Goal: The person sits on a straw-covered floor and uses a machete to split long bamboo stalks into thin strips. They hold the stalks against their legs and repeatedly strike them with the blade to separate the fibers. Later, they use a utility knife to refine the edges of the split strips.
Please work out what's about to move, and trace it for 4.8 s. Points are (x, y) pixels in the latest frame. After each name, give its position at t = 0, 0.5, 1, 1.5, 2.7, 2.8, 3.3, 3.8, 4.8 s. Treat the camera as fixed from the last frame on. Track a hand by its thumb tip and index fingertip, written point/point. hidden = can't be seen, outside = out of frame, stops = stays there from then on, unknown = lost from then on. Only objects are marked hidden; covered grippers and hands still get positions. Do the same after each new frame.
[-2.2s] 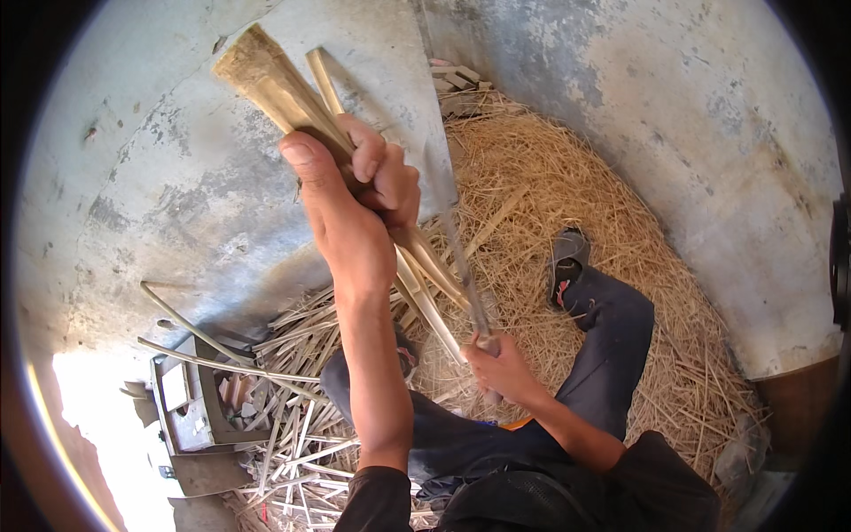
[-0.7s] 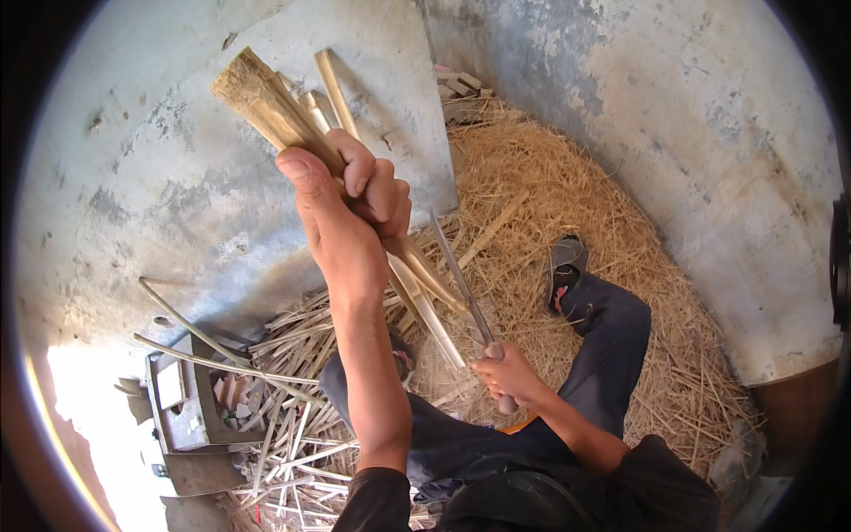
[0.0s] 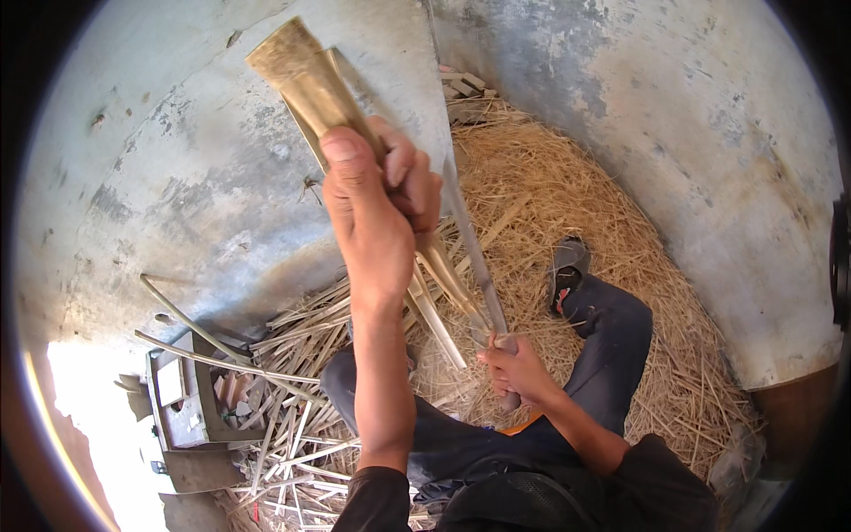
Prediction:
long split bamboo slat: (429, 247) (434, 249) (447, 259) (439, 259) (425, 250) (425, 246) (431, 250) (433, 252) (410, 257)
machete: (484, 279) (494, 270) (489, 291) (481, 298) (508, 263) (540, 250) (534, 250) (519, 255) (492, 280)
left hand: (309, 140)/(389, 180) (322, 139)/(400, 181) (347, 149)/(421, 197) (345, 138)/(413, 187) (318, 142)/(388, 185) (316, 138)/(386, 183) (321, 147)/(399, 188) (314, 153)/(397, 194) (272, 169)/(364, 202)
right hand: (479, 354)/(493, 353) (487, 351)/(501, 352) (484, 363)/(499, 362) (484, 372)/(497, 372) (496, 356)/(510, 352) (497, 351)/(514, 350) (491, 360)/(508, 354) (491, 358)/(505, 360) (486, 370)/(499, 371)

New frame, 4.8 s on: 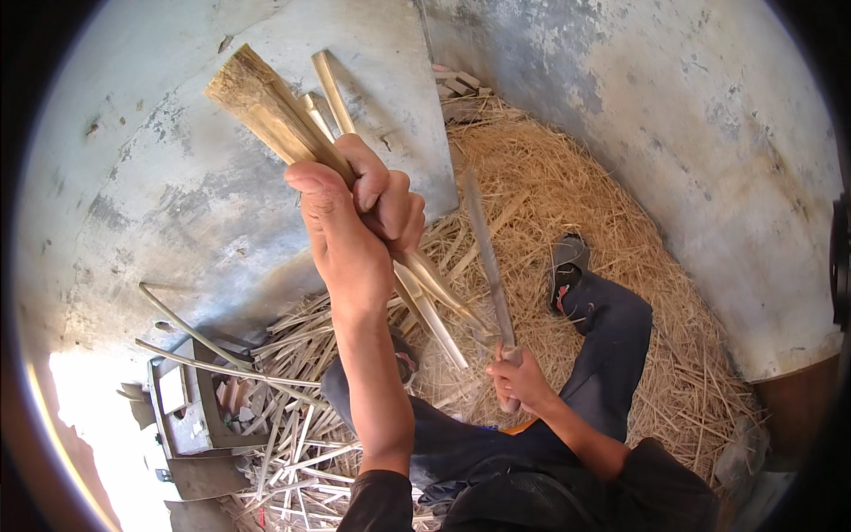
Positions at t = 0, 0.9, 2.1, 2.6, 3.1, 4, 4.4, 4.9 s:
long split bamboo slat: (411, 259) (410, 251) (411, 259) (402, 260) (410, 260) (418, 270) (418, 278) (412, 267)
machete: (493, 279) (470, 294) (488, 319) (477, 308) (472, 298) (452, 283) (455, 292) (449, 292)
left hand: (268, 172)/(363, 204) (274, 160)/(354, 194) (265, 175)/(352, 205) (250, 192)/(335, 210) (250, 192)/(339, 209) (263, 194)/(361, 212) (252, 218)/(348, 227) (230, 223)/(330, 235)
right hand: (490, 370)/(502, 370) (482, 372)/(490, 373) (485, 378)/(498, 377) (482, 374)/(496, 376) (480, 378)/(489, 375) (481, 369)/(483, 361) (487, 371)/(494, 372) (493, 361)/(494, 348)

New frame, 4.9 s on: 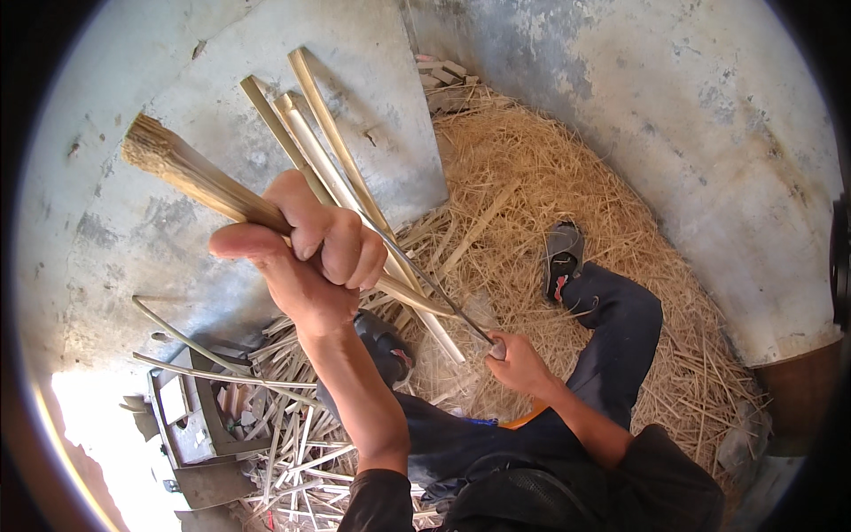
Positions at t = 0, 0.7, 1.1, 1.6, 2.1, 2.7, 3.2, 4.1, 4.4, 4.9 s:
long split bamboo slat: (387, 283) (380, 292) (370, 301) (359, 334) (362, 340) (367, 347) (327, 379) (328, 372) (369, 406) (440, 373)
machete: (439, 290) (458, 307) (453, 301) (459, 301) (462, 306) (487, 330) (480, 336) (486, 345) (497, 280) (484, 237)
left hand: (194, 252)/(299, 254) (196, 266)/(291, 277) (188, 258)/(280, 272) (194, 283)/(285, 288) (193, 307)/(280, 309) (168, 361)/(258, 355) (236, 367)/(240, 354) (433, 353)/(417, 351) (451, 349)/(424, 355) (450, 384)/(424, 391)
right hand: (487, 359)/(488, 345) (483, 367)/(482, 365) (474, 367)/(481, 370) (472, 358)/(474, 362) (471, 361)/(473, 363) (495, 371)/(494, 372) (487, 370)/(491, 371) (484, 368)/(491, 373) (504, 336)/(508, 337) (525, 285)/(530, 281)

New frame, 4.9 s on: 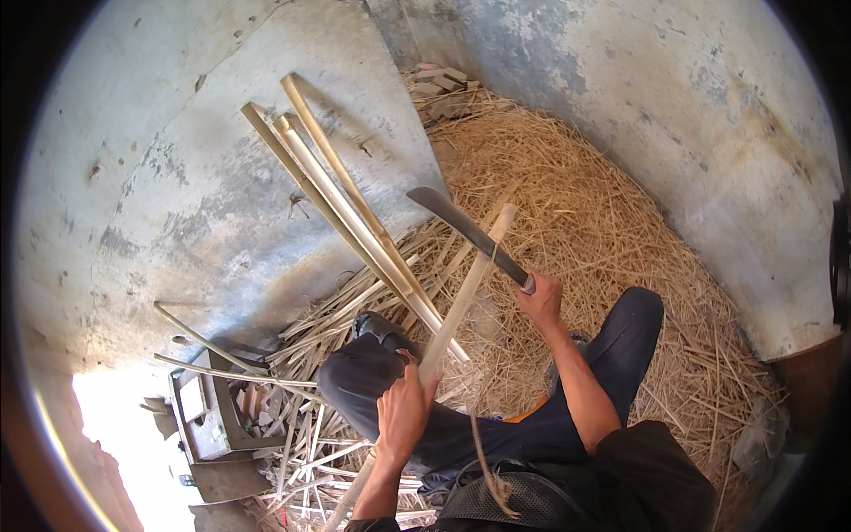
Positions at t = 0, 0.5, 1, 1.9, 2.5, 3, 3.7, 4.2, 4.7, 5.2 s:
long split bamboo slat: (428, 366) (427, 360) (414, 354) (463, 329) (431, 336) (348, 334) (375, 204) (387, 215) (377, 227) (371, 231)
machete: (476, 237) (428, 294) (555, 179) (537, 180) (581, 213) (559, 259) (533, 280) (490, 297) (473, 299) (475, 296)
left hand: (438, 377)/(414, 383) (433, 372)/(414, 382) (401, 398)/(408, 418) (419, 382)/(444, 419) (445, 448)/(445, 412) (228, 369)/(253, 358) (428, 237)/(432, 265) (438, 246)/(444, 271) (435, 253)/(439, 280) (437, 261)/(440, 289)
right hand: (518, 282)/(523, 278) (493, 298)/(492, 288) (564, 232)/(569, 240) (499, 248)/(483, 255) (557, 229)/(544, 227) (536, 262)/(519, 261) (537, 310)/(518, 330) (502, 323)/(492, 349) (490, 328)/(485, 356) (491, 325)/(485, 353)

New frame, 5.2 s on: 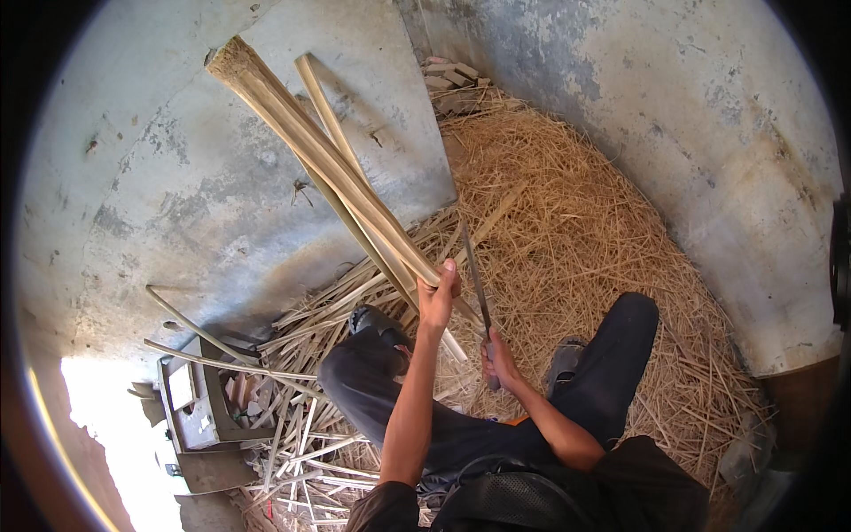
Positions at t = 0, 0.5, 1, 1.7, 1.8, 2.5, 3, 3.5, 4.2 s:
long split bamboo slat: (382, 223) (368, 238) (371, 237) (367, 242) (360, 255) (364, 386) (337, 380) (348, 277) (384, 241)
machete: (480, 295) (476, 303) (474, 311) (481, 326) (484, 330) (455, 269) (545, 266) (500, 303) (498, 333)
left hand: (449, 259)/(450, 287) (435, 262)/(437, 292) (440, 264)/(444, 295) (439, 268)/(445, 299) (436, 272)/(443, 300) (272, 463)/(315, 447) (214, 460)/(263, 463) (408, 269)/(415, 298) (455, 261)/(458, 294)
right hand: (495, 326)/(487, 354) (490, 328)/(485, 355) (488, 333)/(484, 360) (488, 344)/(488, 368) (483, 349)/(488, 367) (490, 318)/(490, 315) (529, 304)/(531, 311) (511, 323)/(500, 351) (504, 343)/(496, 369)

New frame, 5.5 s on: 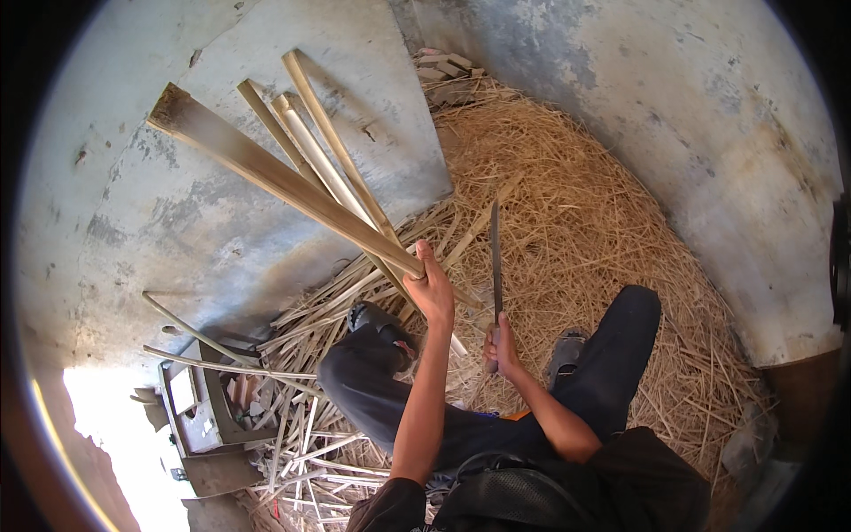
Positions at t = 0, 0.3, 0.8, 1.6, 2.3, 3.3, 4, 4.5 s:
long split bamboo slat: (366, 237) (362, 237) (403, 202) (392, 208) (392, 196) (369, 155) (364, 145) (349, 189)
machete: (497, 282) (491, 315) (501, 297) (494, 288) (489, 284) (510, 230) (473, 282) (481, 229)
left hand: (422, 243)/(437, 268) (416, 240)/(433, 267) (443, 234)/(454, 232) (427, 213)/(442, 241) (365, 200)/(418, 176) (337, 165)/(394, 184) (348, 166)/(399, 185) (304, 185)/(364, 199)
right hand: (504, 312)/(492, 340) (496, 326)/(490, 351) (506, 316)/(496, 342) (506, 310)/(495, 337) (505, 312)/(498, 343) (482, 319)/(491, 327) (469, 345)/(479, 349) (469, 336)/(479, 338)

